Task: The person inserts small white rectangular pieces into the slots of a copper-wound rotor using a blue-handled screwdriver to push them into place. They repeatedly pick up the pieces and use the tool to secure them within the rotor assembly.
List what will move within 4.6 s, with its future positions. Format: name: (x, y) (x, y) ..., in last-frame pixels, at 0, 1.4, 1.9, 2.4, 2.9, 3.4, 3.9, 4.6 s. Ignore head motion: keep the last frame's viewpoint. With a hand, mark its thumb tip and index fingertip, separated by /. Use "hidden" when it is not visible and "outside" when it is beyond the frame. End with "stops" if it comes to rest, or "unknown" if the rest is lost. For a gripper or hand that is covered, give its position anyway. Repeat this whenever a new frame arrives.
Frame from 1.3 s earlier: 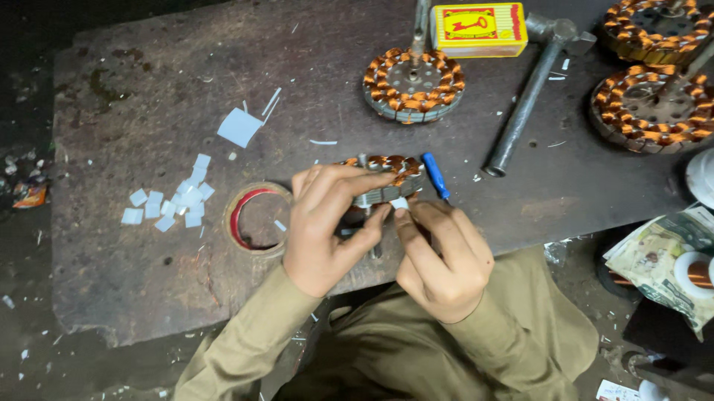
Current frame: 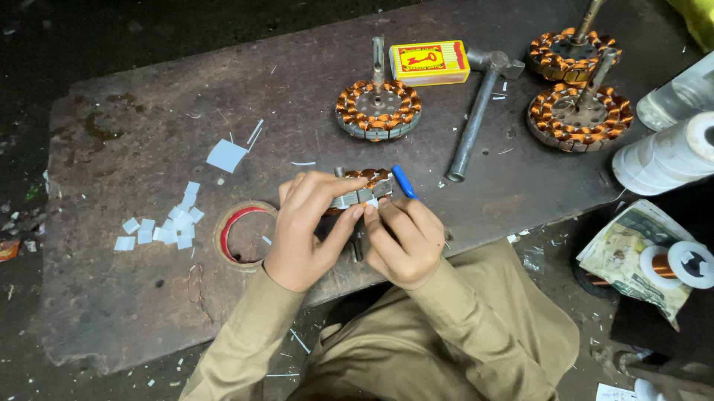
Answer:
copper-wound rotor with shaft: (359, 190) (345, 184) (350, 184) (344, 183) (345, 180) (346, 178) (348, 182) (345, 189)
blue-handled screwdriver: (411, 195) (411, 195) (438, 187) (476, 176) (437, 239) (436, 254) (412, 273) (399, 209)
left hand: (359, 211)/(361, 182) (371, 206)/(354, 179) (379, 217)/(354, 179) (384, 221)/(354, 176) (376, 212)/(354, 174) (373, 208)/(356, 177) stops
right hand: (374, 227)/(370, 207) (366, 212)/(370, 169) (390, 197)/(399, 157) (446, 178)/(467, 166) (446, 248)/(464, 234) (430, 246)/(453, 247) (398, 263)/(418, 273) (365, 220)/(372, 166)

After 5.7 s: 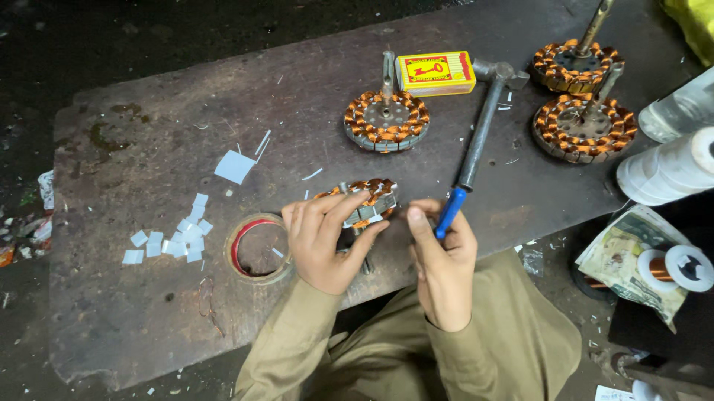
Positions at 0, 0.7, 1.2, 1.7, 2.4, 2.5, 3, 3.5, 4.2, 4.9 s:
copper-wound rotor with shaft: (357, 205) (359, 207) (348, 207) (348, 203) (333, 203) stops
blue-handled screwdriver: (442, 232) (417, 232) (400, 224) (418, 212) (358, 124) (358, 126) (367, 127) stops
right hand: (414, 214)/(413, 202) (379, 236)/(403, 181) (376, 230)/(380, 187) (425, 197)/(412, 181) (380, 59)/(357, 114) (375, 58)/(357, 116) (387, 62)/(366, 115) stops

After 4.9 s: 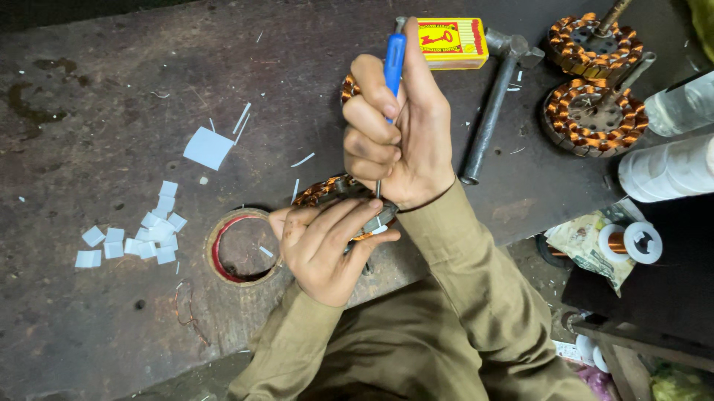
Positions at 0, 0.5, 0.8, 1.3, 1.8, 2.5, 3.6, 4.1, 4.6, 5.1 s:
blue-handled screwdriver: (388, 117) (380, 118) (371, 126) (385, 115) (377, 120) (368, 120) (376, 125) stops
right hand: (417, 31)/(395, 108) (403, 30)/(387, 110) (382, 41)/(376, 118) (412, 33)/(391, 107) (398, 36)/(387, 115) (381, 38)/(373, 112) (391, 42)/(381, 115) (393, 45)/(385, 113) (384, 51)/(379, 123) (390, 47)/(385, 118)

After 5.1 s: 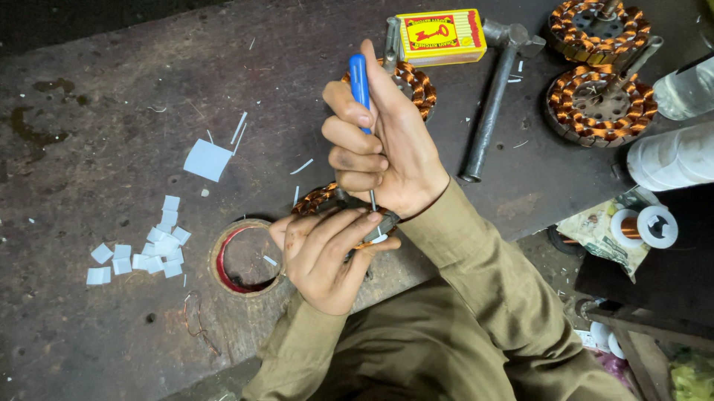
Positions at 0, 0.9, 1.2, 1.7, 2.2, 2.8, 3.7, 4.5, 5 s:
copper-wound rotor with shaft: (346, 214) (347, 213) (347, 214) (346, 213) (345, 215) (363, 226) (339, 233) (335, 245) (334, 237)
blue-handled screwdriver: (366, 131) (367, 131) (356, 146) (369, 133) (368, 139) (453, 160) (439, 197) stops
small white rectangular piece: (379, 238) (381, 237) (381, 237) (380, 239) (380, 241) (390, 249) (379, 239) (337, 231) (337, 226)
left hand: (392, 239)/(373, 216) (392, 239)/(373, 216) (392, 237)/(374, 217) (394, 238)/(372, 215) (396, 241)/(372, 219) (393, 250)/(379, 225) (359, 240)/(364, 239) (335, 237)/(338, 228) (335, 240)/(334, 228)
right hand: (372, 47)/(369, 122) (374, 48)/(372, 122) (351, 61)/(358, 139) (377, 49)/(375, 122) (375, 55)/(375, 129) (465, 101)/(441, 110) (386, 240)/(371, 212) (365, 261)/(357, 232) (366, 253)/(359, 230)

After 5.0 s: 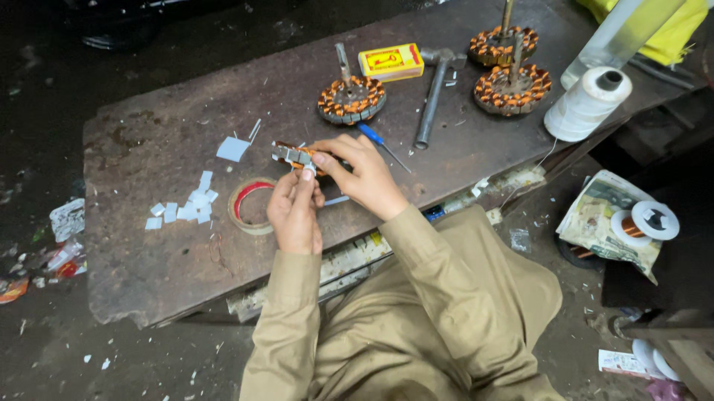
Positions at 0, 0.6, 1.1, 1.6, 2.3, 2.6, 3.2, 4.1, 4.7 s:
copper-wound rotor with shaft: (301, 158) (299, 160) (300, 160) (302, 159) (307, 161) (307, 161) (304, 167) (336, 145) (357, 175)
small white rectangular piece: (310, 169) (311, 172) (315, 172) (316, 194) (328, 184) (331, 208) (374, 172) (401, 167) (377, 176)
left hand: (308, 177)/(309, 173) (319, 184)/(312, 176) (314, 177)/(317, 174) (314, 203)/(310, 201) (321, 191)/(325, 181) (321, 207)/(327, 189) (318, 171)/(273, 169) (344, 155)/(321, 135) (361, 185)/(355, 160)
right hand: (319, 161)/(316, 152) (319, 164)/(316, 152) (322, 164)/(318, 151) (320, 164)/(319, 146) (338, 190)/(329, 174) (340, 215)/(330, 201) (377, 176)/(384, 157) (406, 177)/(412, 164) (389, 180)/(390, 171)

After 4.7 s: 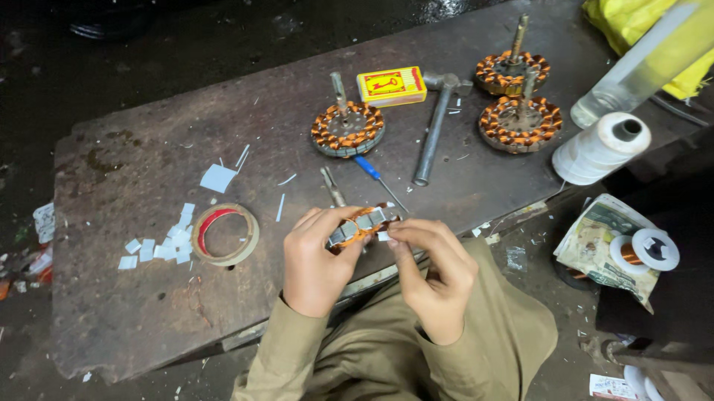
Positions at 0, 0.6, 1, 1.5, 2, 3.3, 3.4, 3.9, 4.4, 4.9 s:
copper-wound rotor with shaft: (361, 227) (352, 235) (358, 231) (351, 234) (354, 238) (347, 232) (348, 231) (345, 229) (370, 231) (365, 227)
blue-handled screwdriver: (378, 179) (378, 179) (378, 179) (378, 179) (378, 179) (373, 204) (376, 202) (373, 224) (416, 283) (462, 227)
small white rectangular piece: (384, 235) (367, 242) (371, 241) (374, 241) hidden hidden hidden hidden hidden hidden
left hand: (365, 236)/(359, 211) (351, 245)/(356, 219) (354, 243)/(350, 214) (359, 248)/(351, 216) (363, 246)/(344, 220) (357, 242)/(347, 215) (357, 242)/(348, 214) (359, 243)/(352, 208) (378, 245)/(369, 213) (377, 236)/(366, 212)
right hand: (397, 239)/(399, 232) (390, 254)/(377, 241) (398, 259)/(380, 243) (403, 257)/(388, 242) (404, 233)/(397, 218) (383, 207)/(399, 191) (388, 206)/(404, 193) (382, 230)/(398, 218) (417, 290)/(436, 282) (472, 222)/(480, 214)

